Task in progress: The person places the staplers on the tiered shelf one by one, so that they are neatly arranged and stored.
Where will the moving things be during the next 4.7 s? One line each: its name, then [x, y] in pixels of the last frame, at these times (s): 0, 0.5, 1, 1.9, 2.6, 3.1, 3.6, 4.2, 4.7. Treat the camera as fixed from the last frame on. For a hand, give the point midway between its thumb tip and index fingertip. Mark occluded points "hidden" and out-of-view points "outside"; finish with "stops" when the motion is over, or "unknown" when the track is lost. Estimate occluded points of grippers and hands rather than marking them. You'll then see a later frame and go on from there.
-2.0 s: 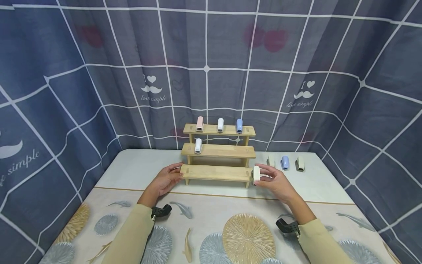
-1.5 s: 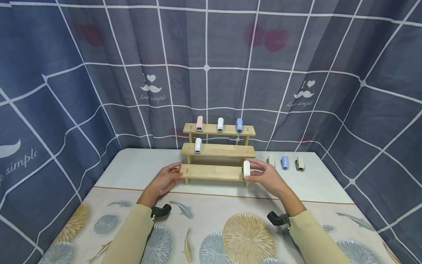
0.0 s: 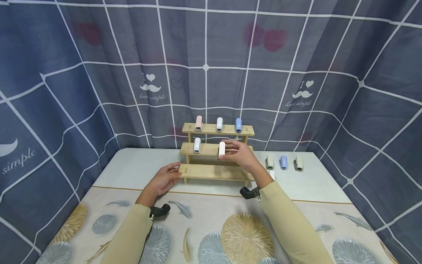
right hand: [219, 150] [217, 144] [215, 144] [216, 145] [228, 147] [248, 155] [265, 161] [272, 168] [273, 173]

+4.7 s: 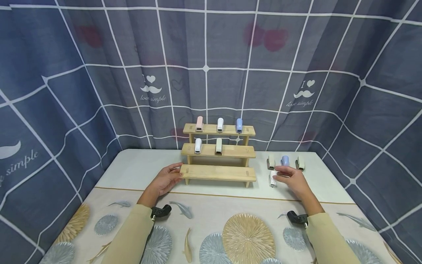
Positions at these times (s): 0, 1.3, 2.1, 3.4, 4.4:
white mini stapler: [273, 178] [273, 177] [273, 177] [272, 178] [265, 173]
right hand: [274, 173] [272, 176] [271, 177] [270, 177] [264, 172]

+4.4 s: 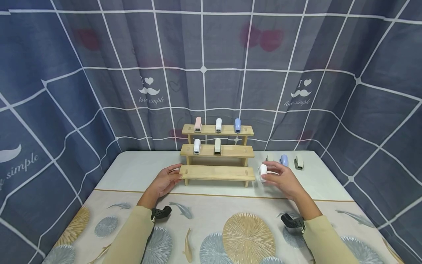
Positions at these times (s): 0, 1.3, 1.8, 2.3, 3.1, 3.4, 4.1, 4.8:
white mini stapler: [263, 172] [249, 158] [244, 152] [240, 148] [238, 147] stops
right hand: [263, 171] [249, 158] [244, 152] [239, 148] stops

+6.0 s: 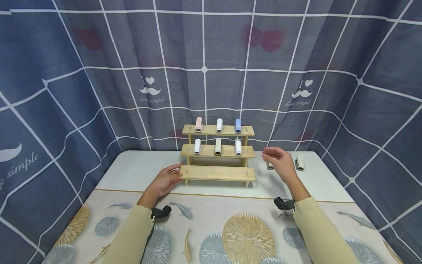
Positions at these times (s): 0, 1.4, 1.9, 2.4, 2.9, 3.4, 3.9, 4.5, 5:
right hand: [263, 153] [302, 159] [302, 161] [301, 161] [301, 161] [301, 162] [301, 162] [300, 162] [297, 161]

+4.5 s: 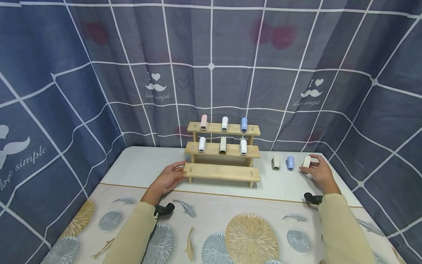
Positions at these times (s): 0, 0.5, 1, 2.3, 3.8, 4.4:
cream mini stapler: [307, 162] [304, 161] [298, 162] [276, 171] [238, 176] [225, 173]
right hand: [307, 163] [304, 162] [298, 163] [275, 172] [236, 178] [222, 174]

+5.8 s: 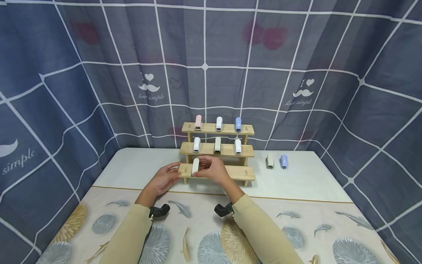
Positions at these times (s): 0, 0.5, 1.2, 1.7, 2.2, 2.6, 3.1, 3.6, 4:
right hand: [192, 168] [190, 168] [191, 169] [192, 167] [205, 168] [221, 171] [245, 170] [269, 165] [280, 162]

